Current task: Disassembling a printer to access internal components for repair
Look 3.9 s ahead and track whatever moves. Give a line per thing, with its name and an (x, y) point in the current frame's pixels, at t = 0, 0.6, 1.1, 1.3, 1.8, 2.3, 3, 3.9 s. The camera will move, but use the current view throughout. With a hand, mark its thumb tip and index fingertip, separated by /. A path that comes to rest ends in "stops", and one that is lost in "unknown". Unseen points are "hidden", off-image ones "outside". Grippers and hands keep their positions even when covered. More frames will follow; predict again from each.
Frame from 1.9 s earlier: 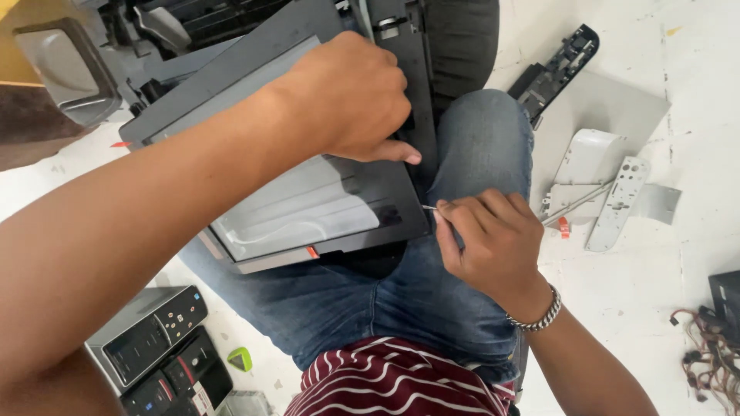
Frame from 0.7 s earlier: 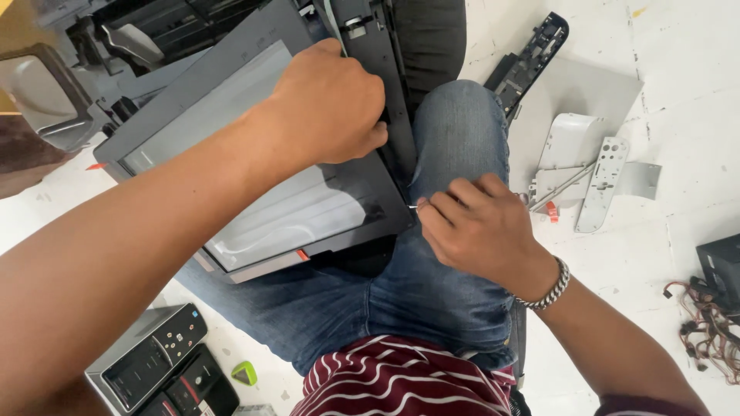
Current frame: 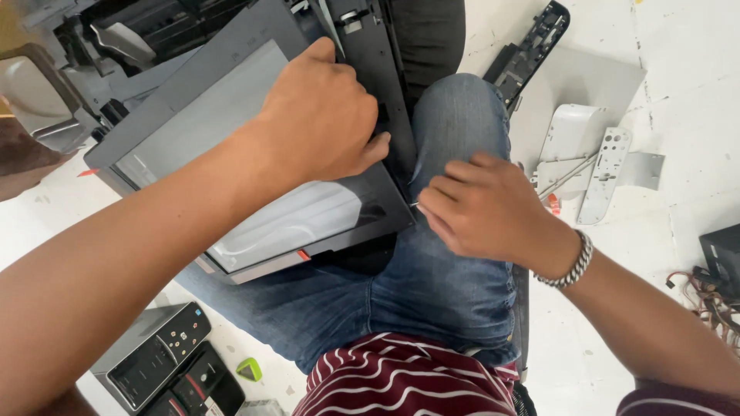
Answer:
scanner unit with glass and dark frame: (252, 150) (257, 155) (275, 152) (279, 146) (270, 157) (263, 157) (257, 159) (250, 166)
small flathead screwdriver: (421, 206) (423, 216) (507, 171) (501, 169) (519, 220) (421, 218) (418, 220) (415, 223)
left hand: (390, 143)/(334, 134) (390, 150)/(349, 158) (392, 209)/(369, 161) (391, 203)/(368, 161) (391, 214)/(366, 164) (393, 208)/(371, 166) (402, 196)/(367, 170) (398, 201)/(369, 169)
right hand: (419, 196)/(449, 215) (450, 200)/(457, 233) (433, 191)/(446, 214) (427, 191)/(437, 214) (447, 217)/(443, 239) (446, 222)/(431, 220) (449, 229)/(431, 223) (445, 233)/(429, 230)

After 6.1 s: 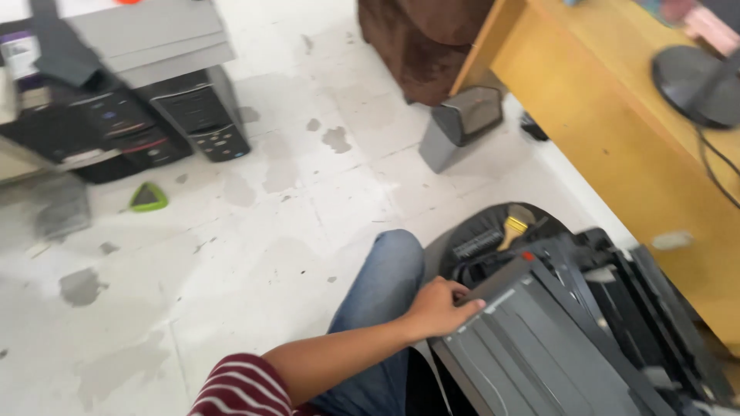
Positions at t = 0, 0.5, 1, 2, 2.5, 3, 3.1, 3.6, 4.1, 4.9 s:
scanner unit with glass and dark frame: (543, 358) (554, 359) (530, 377) hidden hidden (500, 370) (506, 367) (544, 367) (526, 349) (526, 349)
black smartphone: hidden hidden hidden outside outside outside outside outside (554, 272) outside
left hand: (483, 305)/(469, 295) (471, 284)/(461, 277) (466, 300)/(461, 278) unknown

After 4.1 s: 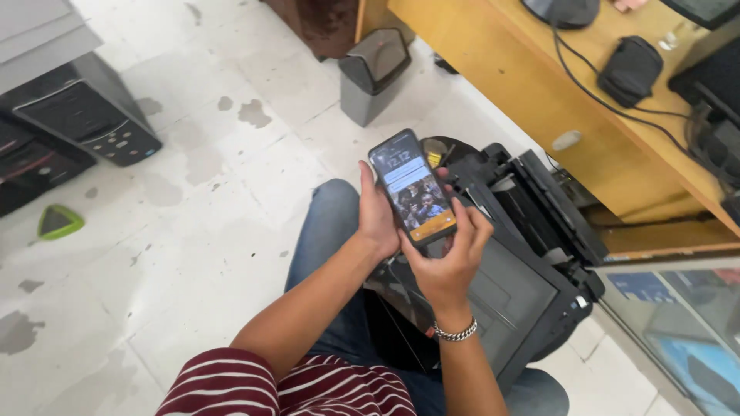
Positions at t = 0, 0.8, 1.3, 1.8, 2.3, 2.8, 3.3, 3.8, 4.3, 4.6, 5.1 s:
scanner unit with glass and dark frame: (486, 300) (486, 300) (486, 300) (486, 300) (502, 293) (513, 304) (502, 299) (527, 313) (513, 305) (513, 304) (531, 320)
small flathead screwdriver: hidden hidden (405, 297) (500, 358) outside outside outside outside (520, 413) stops
black smartphone: (413, 188) outside outside hidden hidden hidden hidden hidden hidden hidden hidden
left hand: (363, 160)/(433, 156) outside outside (178, 121)/(195, 109) (501, 269)/(517, 237) (520, 274)/(515, 248) (521, 259)/(517, 236) (488, 388)/(523, 389) (545, 279)/(535, 252) (546, 288)/(542, 261) (575, 309)/(550, 272)
right hand: (401, 228)/(457, 201) (356, 297)/(355, 285) (381, 286)/(376, 279) (505, 320)/(499, 326) (502, 403)/(510, 397) (500, 399)/(508, 398) (521, 406)/(518, 394) (515, 415)/(511, 401) (508, 386)/(521, 378) (509, 381)/(522, 369) (507, 385)/(524, 373)

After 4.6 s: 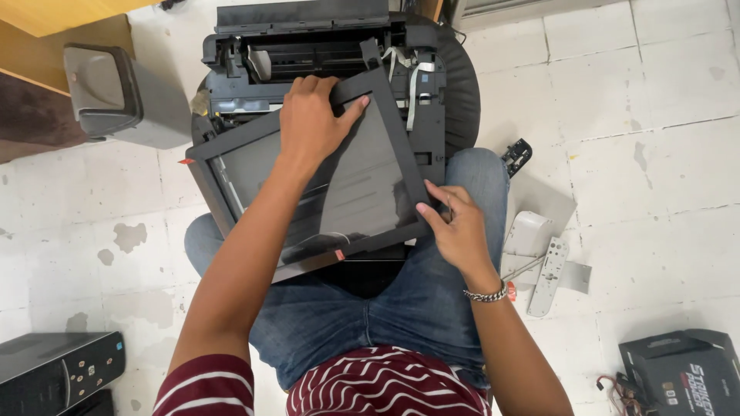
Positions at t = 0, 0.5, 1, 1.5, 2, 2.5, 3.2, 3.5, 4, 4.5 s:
scanner unit with glass and dark frame: (312, 176) (315, 180) (325, 173) (330, 173) (312, 182) (320, 177) (327, 179) (326, 180) (334, 176) (336, 179)
small flathead screwdriver: (449, 213) (448, 218) (460, 233) (399, 279) (379, 279) (358, 279) (433, 236) (469, 214) (453, 227) (455, 237)
left hand: (364, 100)/(338, 82) (382, 95)/(348, 84) (388, 81)/(350, 100) (384, 79)/(347, 97) (383, 81)/(352, 67) (380, 81)/(344, 98) (379, 85)/(342, 101) (383, 88)/(340, 99) (376, 89)/(334, 97) (390, 101)/(349, 106)
right hand: (422, 206)/(427, 181) (422, 211)/(426, 185) (456, 223)/(446, 183) (444, 222)/(441, 217) (336, 274)/(336, 268) (359, 285)/(355, 286) (372, 331)/(348, 314) (468, 237)/(465, 207) (451, 237)/(442, 229) (444, 240)/(459, 247)

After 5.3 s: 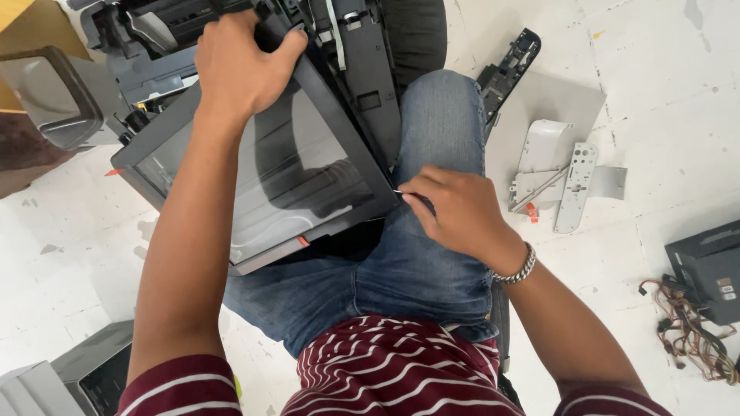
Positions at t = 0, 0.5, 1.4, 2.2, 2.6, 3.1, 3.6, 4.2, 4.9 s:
scanner unit with glass and dark frame: (259, 156) (266, 150) (265, 151) (263, 154) (262, 154) (261, 157) (255, 163) (242, 176) (248, 182)
small flathead screwdriver: (416, 199) (434, 216) (433, 214) (425, 216) (433, 220) (401, 190) (383, 190) (387, 199) (416, 160)
left hand: (295, 36)/(252, 59) (296, 32)/(248, 54) (290, 33)/(246, 51) (295, 33)/(252, 56) (296, 36)/(243, 58) (306, 41)/(247, 62) (114, 115)/(104, 101) (162, 246)/(161, 235) (165, 233)/(171, 218)
right hand: (407, 195)/(402, 193) (428, 220)/(420, 204) (428, 220)/(418, 208) (427, 225)/(419, 209) (429, 223)/(417, 211) (419, 203)/(404, 190) (384, 200)/(414, 190) (388, 182)/(397, 183) (398, 182)/(454, 137)

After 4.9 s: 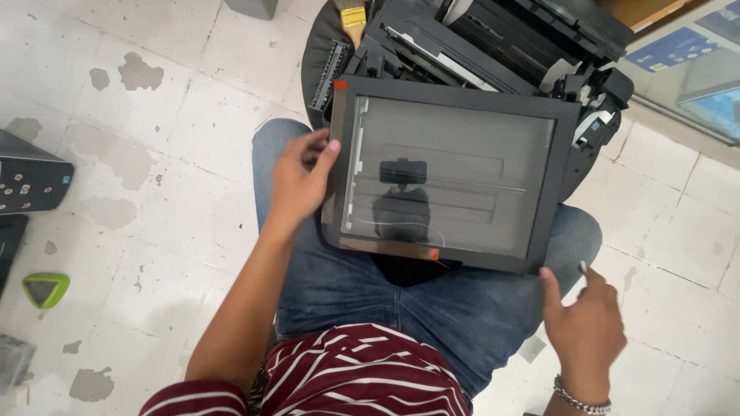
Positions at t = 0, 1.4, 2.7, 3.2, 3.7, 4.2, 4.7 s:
scanner unit with glass and dark frame: (445, 176) (447, 181) (546, 203) (502, 177) (427, 164) (436, 133) (444, 132)
small flathead screwdriver: (585, 272) (545, 259) (580, 240) (573, 247) (574, 271) (559, 254) (562, 249)
left hand: (334, 145)/(330, 133) (321, 79)/(333, 82) (590, 120)/(618, 55) (448, 59)/(497, 9) (304, 84)/(304, 69) (339, 39)/(327, 27) (340, 41)/(328, 38)
right hand: (546, 271)/(588, 270) (534, 243)/(555, 241) (566, 228)/(557, 253) (554, 233)/(547, 235) (570, 245)/(568, 220) (558, 235)/(543, 203) (558, 243)/(544, 214)

